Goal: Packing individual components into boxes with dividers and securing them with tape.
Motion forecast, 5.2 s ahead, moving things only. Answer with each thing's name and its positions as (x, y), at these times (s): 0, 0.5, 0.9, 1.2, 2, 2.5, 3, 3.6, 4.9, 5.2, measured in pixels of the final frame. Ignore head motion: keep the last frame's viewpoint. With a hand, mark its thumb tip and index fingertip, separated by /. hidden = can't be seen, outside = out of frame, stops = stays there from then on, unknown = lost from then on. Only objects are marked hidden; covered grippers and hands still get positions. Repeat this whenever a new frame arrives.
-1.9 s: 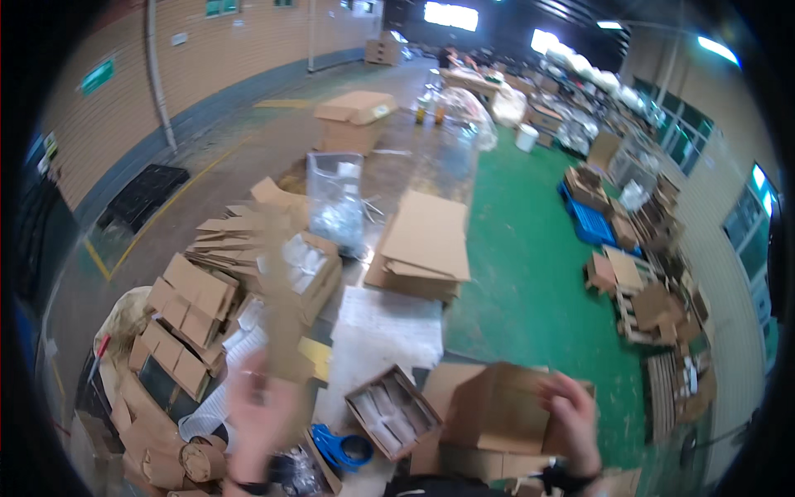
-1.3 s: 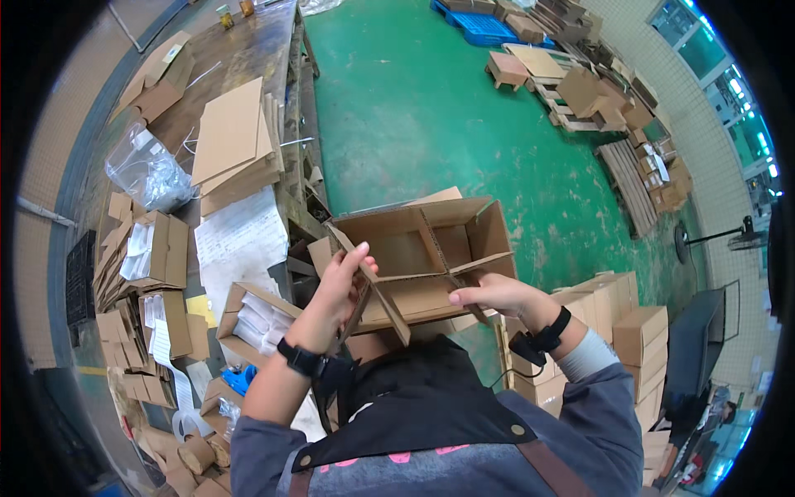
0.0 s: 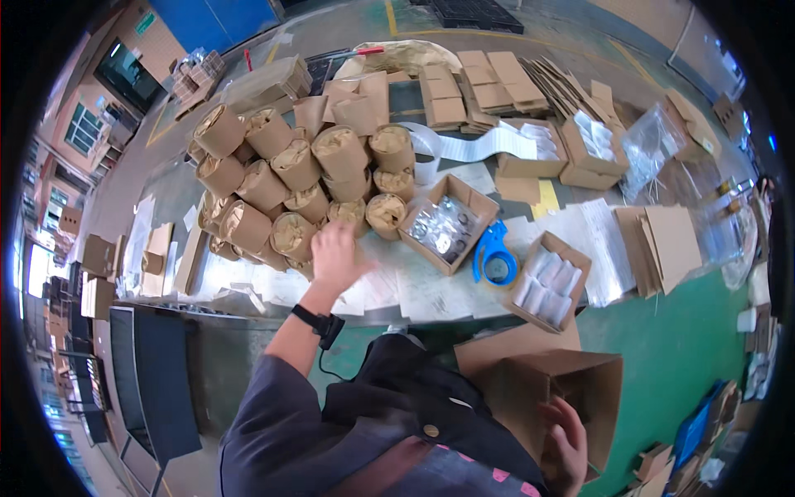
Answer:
brown paper-wrapped cylinder: (345, 217) (348, 283) (342, 287) (238, 280) (237, 272) (366, 293) (491, 350) (519, 382) (544, 421) (537, 429)
brown paper-wrapped cylinder: (386, 215) (390, 214) (370, 256) (316, 264) (367, 290) (570, 405) (552, 383) stops
brown paper-wrapped cylinder: (292, 235) (292, 235) (292, 235) (292, 235) (370, 241) (609, 387) (585, 376) stops
brown paper-wrapped cylinder: (245, 226) (245, 226) (245, 226) (242, 228) (244, 228) (396, 229) (529, 295) (564, 343) (579, 415) (579, 415)
left hand: (369, 259)/(349, 227) (355, 308)/(371, 273) (348, 314)/(358, 283) (257, 290)/(238, 243) (235, 271)/(237, 233) (357, 296)/(376, 240) (496, 363)/(506, 309) (518, 397)/(540, 351) (557, 435)/(567, 412) (544, 444)/(558, 420)
right hand: (550, 426)/(555, 397) (381, 238)/(387, 196) (374, 274)/(366, 238) (331, 281)/(309, 241) (363, 309)/(383, 267) (567, 402)/(589, 399) (533, 383)/(561, 374) (570, 363)/(571, 369) (520, 439)/(518, 437) (520, 442)/(518, 438)

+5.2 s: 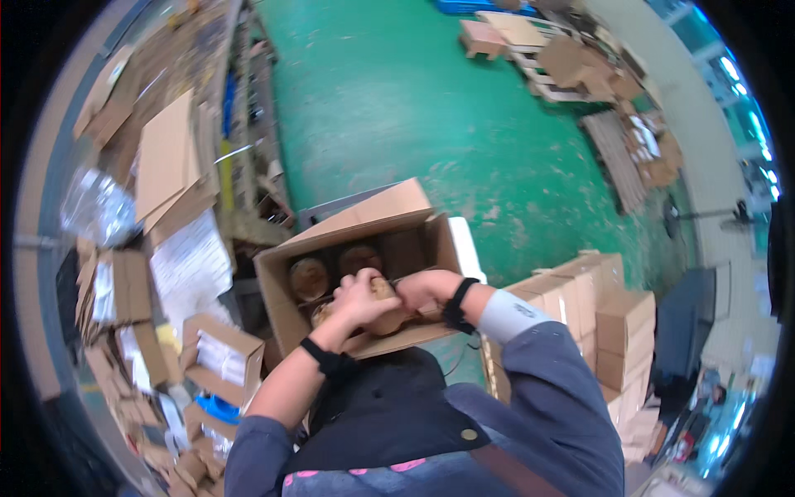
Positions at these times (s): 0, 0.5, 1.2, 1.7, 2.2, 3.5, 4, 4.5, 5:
brown paper-wrapped cylinder: (383, 307) (361, 312) hidden hidden (370, 308) stops
brown paper-wrapped cylinder: outside outside outside outside (368, 292) hidden (402, 250) stops
brown paper-wrapped cylinder: outside outside outside outside hidden (410, 293) stops
white foam pouch: hidden hidden hidden hidden hidden hidden hidden (248, 354) (228, 356)
left hand: (396, 305)/(372, 276) (369, 330)/(354, 303) outside outside unknown
right hand: (408, 311)/(406, 308) (390, 310)/(394, 311) (265, 474)/(251, 465) outside (381, 317)/(361, 273) (289, 345)/(294, 338) (247, 343)/(239, 339) (253, 359)/(234, 354) (227, 342)/(223, 339)

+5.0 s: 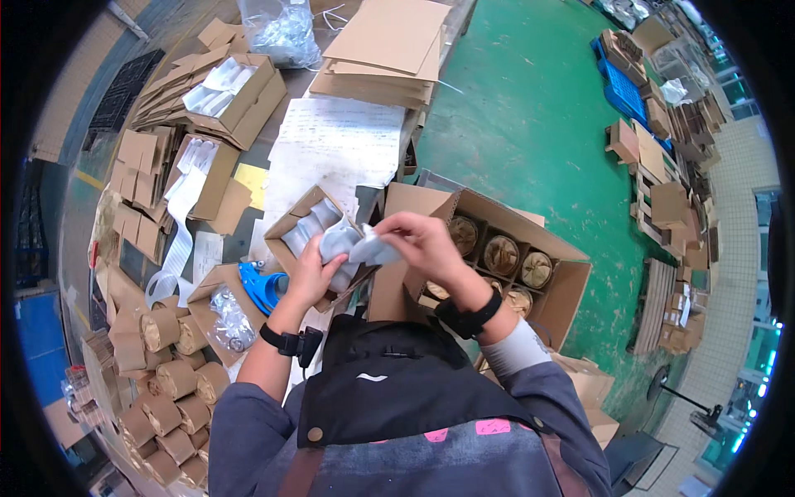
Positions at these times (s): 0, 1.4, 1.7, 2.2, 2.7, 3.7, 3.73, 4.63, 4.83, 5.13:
white foam pouch: (374, 250) (455, 237) (455, 237) (455, 237) (464, 225) hidden hidden (467, 231) stops
white foam pouch: (339, 240) (490, 282) (505, 247) stops
white foam pouch: hidden (468, 321) (485, 303) (540, 263) stops
white foam pouch: hidden hidden hidden hidden hidden hidden hidden (533, 262) (494, 274) (444, 276)
left hand: (344, 258)/(333, 239) (484, 306)/(465, 299) (483, 307)/(473, 279) (473, 270)/(451, 246) (460, 228)/(455, 228) (319, 233)/(309, 225) (321, 231)/(314, 224) (347, 242)/(316, 220) (348, 236)/(311, 227) (343, 238)/(310, 229)
right hand: (387, 237)/(384, 231) (491, 310)/(478, 270) (498, 270)/(509, 253) (532, 280)/(538, 278) (528, 270)/(537, 261) (328, 234)/(322, 225) (330, 226)/(322, 215) (552, 264)/(544, 223) (492, 270)/(489, 255) (445, 269)/(454, 254)

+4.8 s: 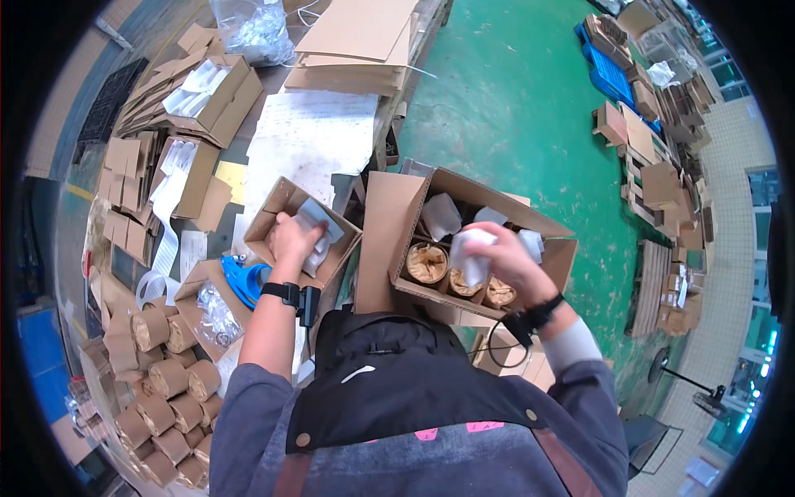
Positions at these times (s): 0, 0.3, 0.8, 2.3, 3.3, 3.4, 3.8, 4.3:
small open cardboard box: (302, 232) (302, 232) (302, 232) (308, 215) hidden hidden hidden hidden
white foam pouch: (472, 253) (424, 261) (432, 263) (432, 263) hidden hidden hidden hidden
white foam pouch: (319, 226) (312, 231) (377, 218) (474, 269) stops
white foam pouch: (313, 255) (309, 259) (376, 261) hidden hidden hidden hidden (516, 292)
long white label strip: (166, 230) (166, 230) (166, 230) (166, 230) (167, 241) (160, 232) (238, 163) (331, 209)
left hand: (323, 226)/(287, 220) (319, 228)/(286, 222) (377, 220)/(349, 186) (325, 281)/(318, 264) (164, 266)/(160, 274) (146, 249)/(146, 251) (332, 252)/(338, 227) (363, 234)/(388, 237)
right hand: (467, 249)/(464, 234) (423, 253)/(431, 237) (387, 254)/(372, 205) (501, 281)/(507, 280) (443, 316)/(436, 304) (444, 313)/(438, 301) (374, 255)/(391, 181) (416, 271)/(413, 230)

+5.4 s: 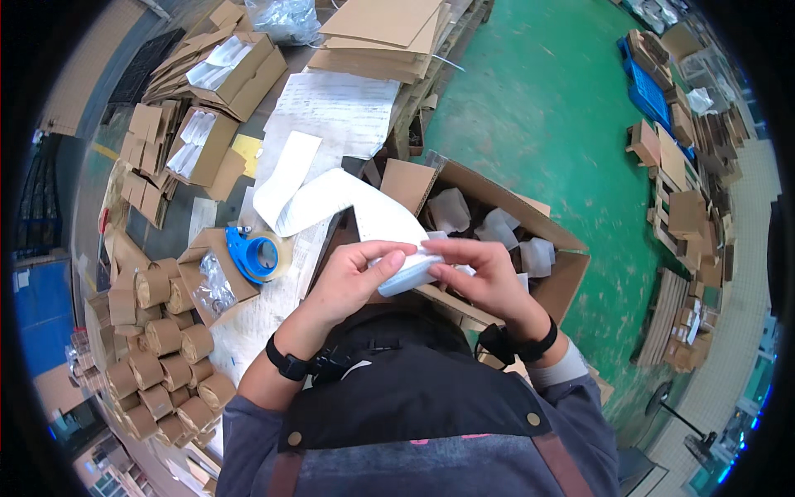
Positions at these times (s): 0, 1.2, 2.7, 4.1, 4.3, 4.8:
long white label strip: (342, 189) (385, 195) (361, 190) (362, 195) (366, 193) (373, 200)
left hand: (399, 258)/(406, 245) (475, 254)/(487, 250) (441, 279)/(437, 235) (414, 251)/(429, 253) (429, 273)/(430, 247) (445, 286)/(447, 261)
right hand: (435, 273)/(425, 241) (506, 281)/(505, 267) (474, 269)/(470, 233) (513, 262)/(509, 256) (533, 251)/(533, 237) (476, 294)/(471, 282)

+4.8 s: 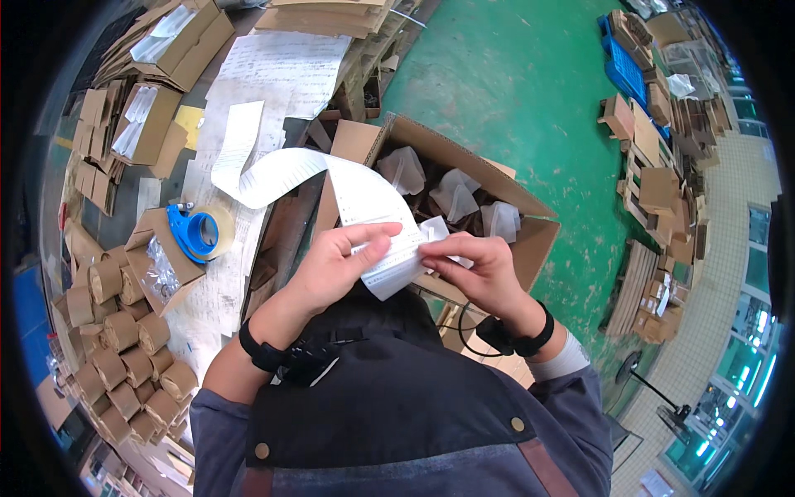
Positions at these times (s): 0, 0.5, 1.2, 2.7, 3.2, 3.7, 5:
long white label strip: (317, 163) (321, 163) (309, 160) (166, 160) stops
bunch of clear hardware bags: (161, 270) (161, 270) (161, 270) (132, 269) (89, 267) (356, 258) (406, 255)
small clear bag with black ring: hidden hidden hidden hidden hidden (373, 220) (420, 165)
left hand: (393, 257)/(396, 228) (351, 210)/(399, 229) (300, 189)/(351, 193) (159, 250)/(153, 248) (136, 245)/(141, 227) (367, 244)/(385, 212) (411, 253)/(418, 223)
right hand: (429, 264)/(423, 251) (426, 261)/(419, 245) (471, 261)/(476, 244) (424, 258)/(425, 238) (388, 252)/(387, 232) (382, 235)/(385, 229) (440, 226)/(433, 225)

